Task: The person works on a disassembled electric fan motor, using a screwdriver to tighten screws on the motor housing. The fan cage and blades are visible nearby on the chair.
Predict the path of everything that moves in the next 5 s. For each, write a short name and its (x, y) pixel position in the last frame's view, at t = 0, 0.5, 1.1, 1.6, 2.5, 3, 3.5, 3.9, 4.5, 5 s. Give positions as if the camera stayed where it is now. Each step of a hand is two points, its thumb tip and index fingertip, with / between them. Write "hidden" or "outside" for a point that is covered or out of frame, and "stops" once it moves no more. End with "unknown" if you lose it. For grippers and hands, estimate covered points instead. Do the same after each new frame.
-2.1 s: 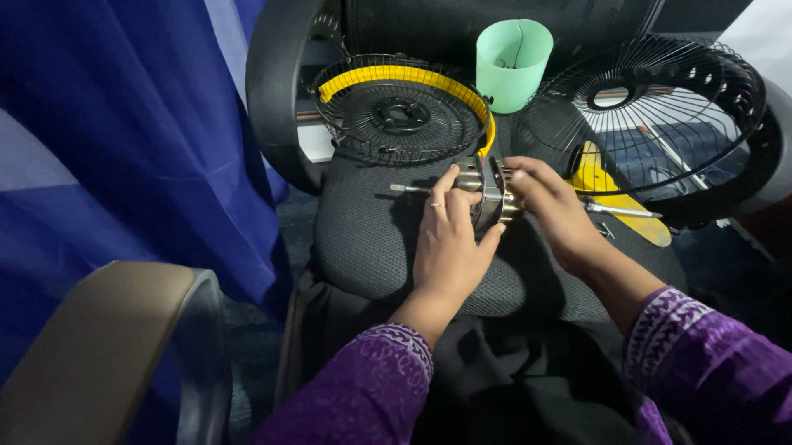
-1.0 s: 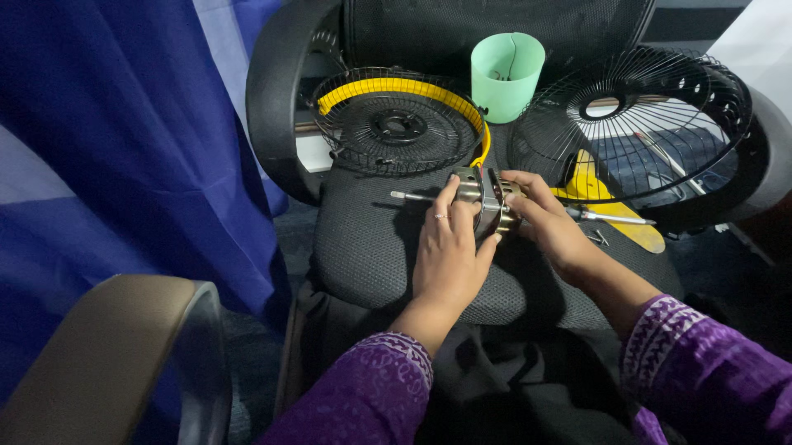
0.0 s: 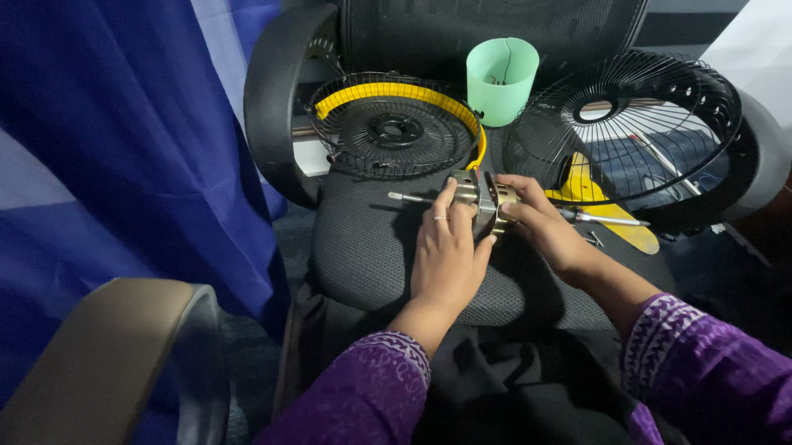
right hand: (509, 203)/(497, 183) (510, 205)/(498, 182) (502, 220)/(514, 178) (505, 215)/(507, 206) (506, 212)/(508, 207) (516, 212)/(518, 208) (550, 224)/(553, 214) (571, 234)/(574, 219) (586, 246)/(605, 236) (563, 226)/(581, 229)

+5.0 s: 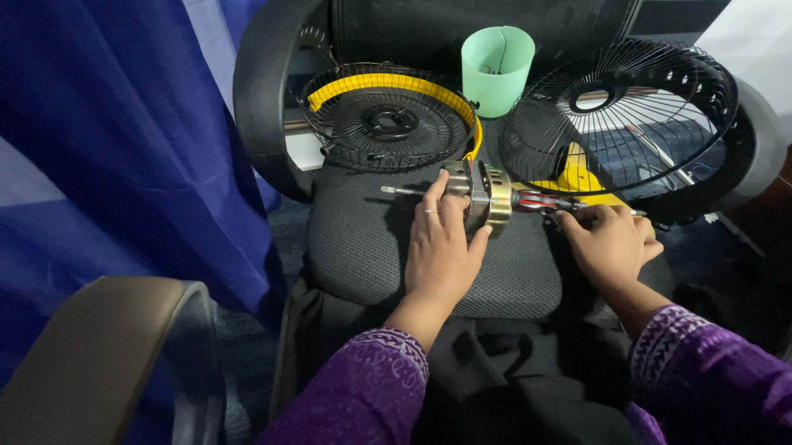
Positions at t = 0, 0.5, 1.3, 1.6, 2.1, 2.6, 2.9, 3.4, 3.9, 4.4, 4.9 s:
red-handled screwdriver: (564, 204) (564, 204) (558, 201) (557, 199) (558, 200) (554, 196) (551, 194) (589, 198) stops
left hand: (485, 231)/(462, 206) (487, 232)/(464, 205) (489, 232)/(463, 203) (487, 232)/(464, 203) (486, 232)/(464, 204) (487, 232)/(464, 205) (489, 232)/(463, 203) (488, 232)/(465, 203) (488, 231)/(464, 204) (492, 203)/(466, 176) (491, 214)/(468, 184)
right hand: (559, 219)/(577, 222) (531, 218)/(551, 219) (545, 215)/(568, 209) (539, 213)/(570, 203) (547, 221)/(562, 206) (535, 222)/(550, 204) (525, 211)/(557, 211) (535, 207)/(556, 205) (540, 215)/(555, 208) (535, 184)/(560, 182) (504, 177)/(530, 171)

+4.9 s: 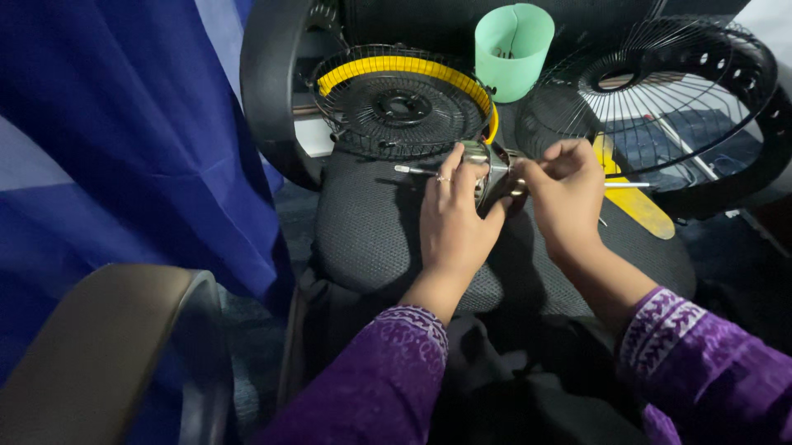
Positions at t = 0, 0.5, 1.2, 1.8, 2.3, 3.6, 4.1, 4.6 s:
small silver screw: (507, 169) (515, 167) (508, 166) (513, 166) (508, 167) (533, 161) (507, 169) (507, 167)
right hand: (520, 163)/(547, 158) (532, 165)/(552, 155) (521, 170)/(522, 166) (528, 169)/(519, 164) (522, 173)/(521, 165) (530, 164)/(535, 152) (523, 177)/(520, 162) (519, 173)/(517, 156)

